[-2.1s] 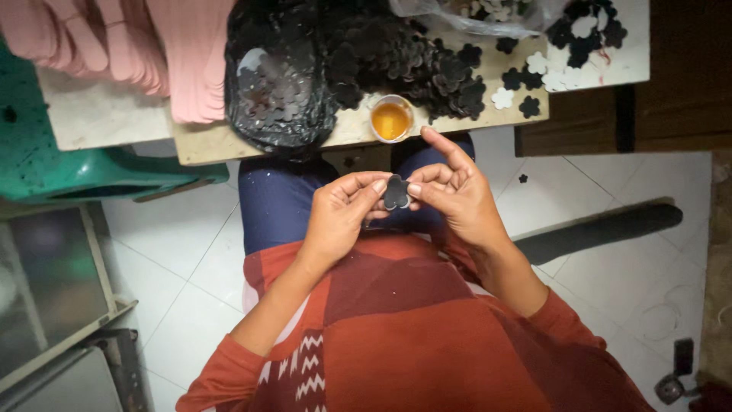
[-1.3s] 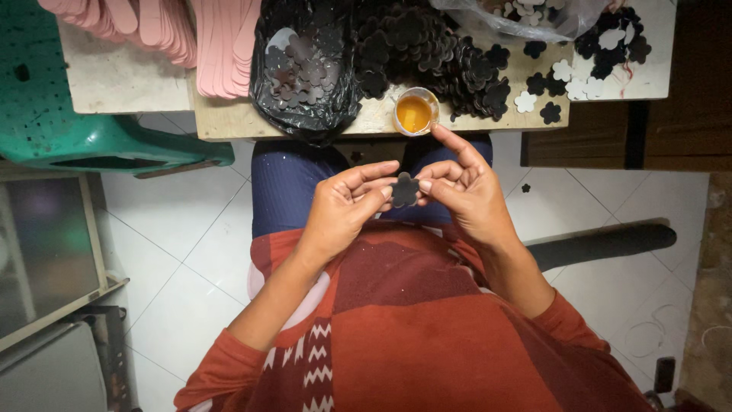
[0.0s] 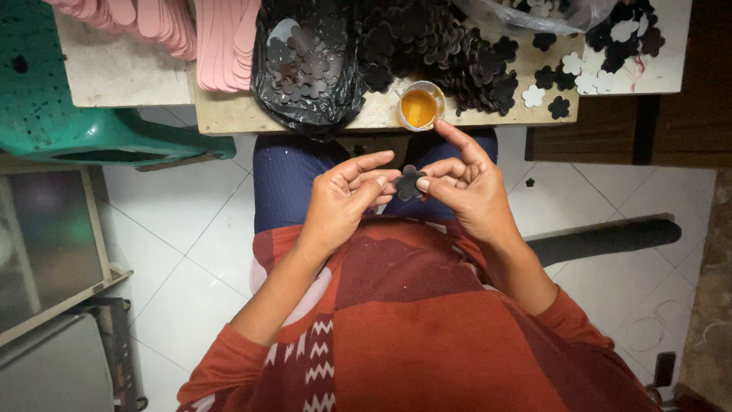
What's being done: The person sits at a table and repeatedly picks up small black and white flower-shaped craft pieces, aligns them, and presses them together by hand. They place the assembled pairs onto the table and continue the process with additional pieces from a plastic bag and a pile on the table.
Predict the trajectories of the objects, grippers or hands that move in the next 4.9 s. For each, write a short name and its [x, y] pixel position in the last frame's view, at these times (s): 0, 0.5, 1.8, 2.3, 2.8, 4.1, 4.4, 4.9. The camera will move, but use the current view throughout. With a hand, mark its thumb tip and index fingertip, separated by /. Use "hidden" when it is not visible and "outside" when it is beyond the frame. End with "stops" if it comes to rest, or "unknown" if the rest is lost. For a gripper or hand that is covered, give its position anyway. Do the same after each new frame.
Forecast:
layered black flower cutout: [408, 183] [410, 183] [414, 179] [422, 182] [447, 186] hidden hidden hidden
black flower cutout with white back: [533, 96] [533, 96] [533, 96] [533, 96] [533, 96] [543, 108] [525, 157] [439, 190]
left hand: [380, 176]/[389, 155] [399, 186]/[398, 163] [405, 185]/[405, 166] [415, 180]/[412, 157] [435, 182]/[429, 161] [429, 172]/[427, 154] [460, 173]/[461, 148] [437, 160]/[443, 148]
right hand: [426, 182]/[440, 125] [427, 183]/[438, 129] [433, 171]/[447, 125] [427, 191]/[444, 134] [462, 195]/[476, 138] [565, 101]/[627, 55] [556, 158]/[604, 155] [459, 203]/[500, 203]

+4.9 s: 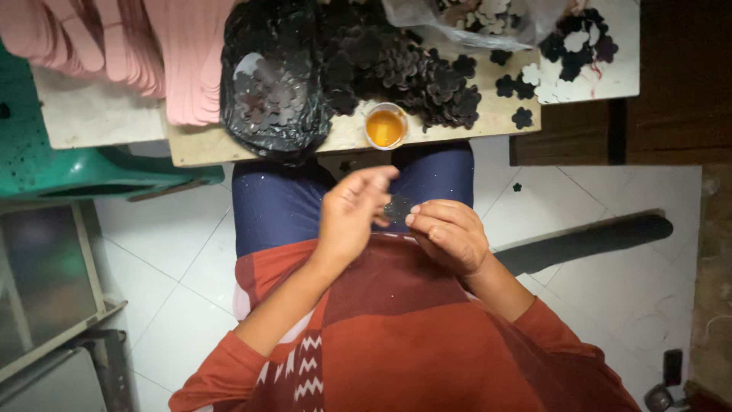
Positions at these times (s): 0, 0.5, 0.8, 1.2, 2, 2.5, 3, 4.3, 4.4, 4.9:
black flower cutout with white back: [397, 209] [383, 205] [382, 198] [373, 203] [331, 186] [330, 177] [332, 168] [360, 191] [362, 193] [371, 190]
left hand: [388, 182]/[394, 169] [361, 201]/[362, 164] [361, 222]/[348, 160] [350, 212]/[354, 188] [318, 188]/[318, 168] [315, 180]/[315, 159] [317, 168]/[318, 148] [324, 193]/[318, 150] [325, 193]/[320, 152] [336, 189]/[340, 152]
right hand: [408, 223]/[433, 226] [385, 214]/[401, 217] [379, 208]/[392, 207] [369, 205]/[387, 149] [351, 157]/[366, 130] [365, 168]/[381, 140] [368, 181]/[381, 157] [409, 193]/[388, 179] [394, 192]/[386, 166] [360, 198]/[381, 146]

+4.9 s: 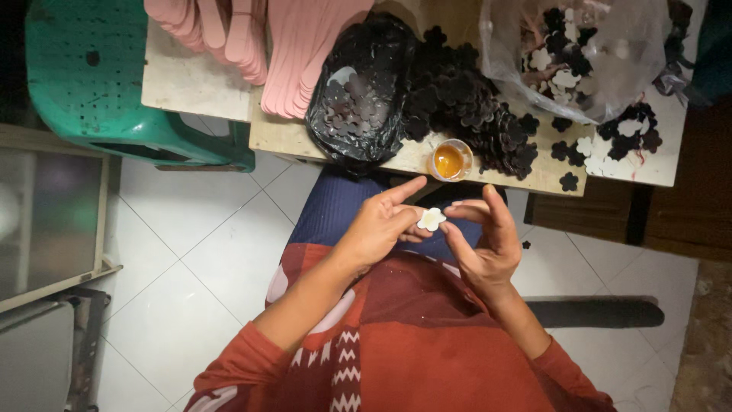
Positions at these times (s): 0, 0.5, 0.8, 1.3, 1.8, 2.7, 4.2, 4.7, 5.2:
black flower cutout with white back: [431, 219] [435, 198] [445, 199] [441, 197] [424, 197] [419, 225] [410, 230] stops
dark brown flower cutout: hidden hidden hidden [346, 63] [374, 165] [401, 216] [408, 229] [411, 224] [412, 223]
left hand: [418, 211]/[422, 179] [359, 100]/[359, 96] [358, 78]/[362, 52] [352, 64]/[351, 56] [369, 174]/[370, 163] [387, 205]/[406, 199] [401, 216]/[394, 192] [404, 226]/[390, 184] [406, 221]/[383, 174]
right hand: [445, 225]/[488, 185] [448, 208]/[487, 166] [459, 208]/[498, 170] [455, 207]/[492, 168] [439, 205]/[472, 160] [436, 222]/[456, 177] [427, 225]/[444, 179] [434, 218]/[453, 177] [421, 229]/[440, 183]

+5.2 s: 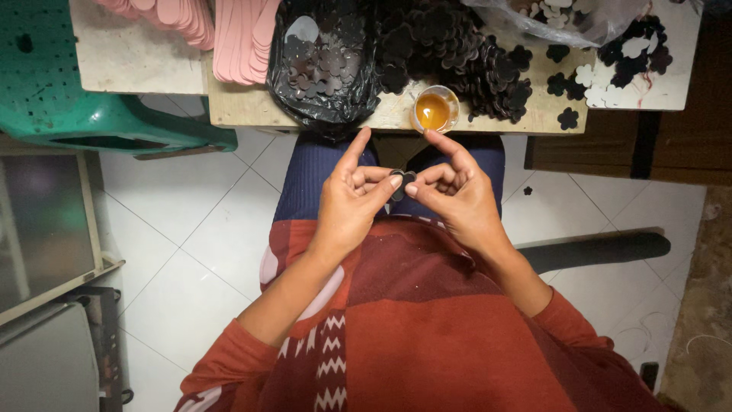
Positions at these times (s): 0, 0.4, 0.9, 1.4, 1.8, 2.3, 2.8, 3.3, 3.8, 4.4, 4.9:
black flower cutout with white back: [401, 185] [406, 177] [407, 177] [409, 181] [409, 180] [414, 184] [418, 182] [454, 172] [547, 92] hidden hidden
dark brown flower cutout: [401, 183] [406, 176] [407, 176] [409, 181] [409, 180] [414, 184] [418, 182] [454, 172] [547, 92] hidden hidden
black flower cutout with white back: [584, 74] [584, 74] [584, 74] [584, 74] [584, 74] [584, 74] [584, 74] [584, 74] [584, 74] [589, 74] [519, 147]
left hand: [394, 181]/[365, 133] [397, 183]/[364, 131] [403, 188]/[373, 134] [401, 183]/[378, 137] [402, 182]/[379, 135] [408, 190]/[385, 141] [414, 190]/[400, 144] [447, 176]/[434, 136] [437, 173]/[430, 145] [435, 169]/[428, 143] [464, 164]/[461, 133]
right hand: [412, 188]/[428, 134] [416, 184]/[433, 133] [420, 180]/[438, 128] [422, 180]/[438, 132] [423, 178]/[438, 131] [432, 171]/[440, 133] [433, 187]/[449, 138] [468, 178]/[487, 134] [531, 94]/[580, 62] [612, 67]/[690, 23] [555, 146]/[610, 127]

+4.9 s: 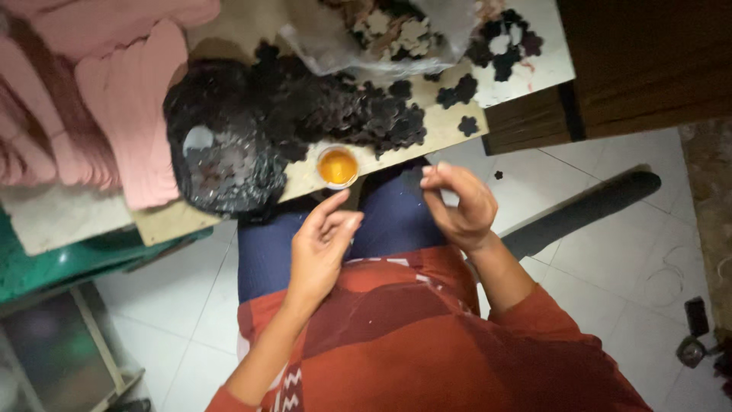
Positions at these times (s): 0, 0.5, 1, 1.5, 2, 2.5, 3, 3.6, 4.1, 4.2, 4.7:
black flower cutout with white back: [414, 179] [361, 233] [350, 236] [311, 231] [307, 229] [313, 225] [329, 222] [331, 226] stops
left hand: [353, 222]/[345, 192] [335, 233]/[331, 205] [326, 249]/[326, 233] [287, 242]/[289, 225] [280, 244]/[280, 225] [286, 239]/[285, 218] [295, 241]/[287, 211] [298, 241]/[290, 210] [301, 240]/[295, 210] [304, 239]/[299, 209] [225, 197]/[229, 191]
right hand: [423, 182]/[442, 165] [363, 240]/[371, 232] [342, 251]/[346, 192] [321, 205]/[326, 180] [319, 206]/[326, 176] [333, 224]/[341, 197] [328, 254]/[307, 246] [325, 252]/[301, 245] [334, 248]/[320, 230] [325, 252]/[312, 236] [322, 244]/[311, 223]

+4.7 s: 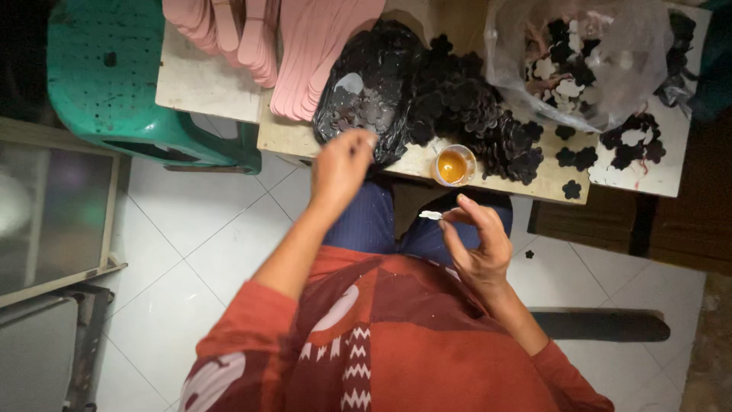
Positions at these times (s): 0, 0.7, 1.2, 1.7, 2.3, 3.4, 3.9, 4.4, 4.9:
dark brown flower cutout: hidden hidden hidden hidden [347, 80] [359, 102] [361, 110] hidden hidden
left hand: [367, 142]/[369, 139] [402, 66]/[394, 48] [393, 53]/[389, 45] [385, 67]/[393, 55] [339, 82]/[336, 73] [358, 106]/[358, 98] [347, 98]/[367, 107] [364, 114]/[349, 95] [356, 99]/[352, 91]
right hand: [443, 220]/[462, 195] [449, 221]/[464, 191] [448, 220]/[463, 190] [446, 215]/[460, 187] [443, 211]/[457, 182] [441, 213]/[456, 184] [437, 213]/[452, 184] [440, 216]/[454, 188] [441, 217]/[453, 190]

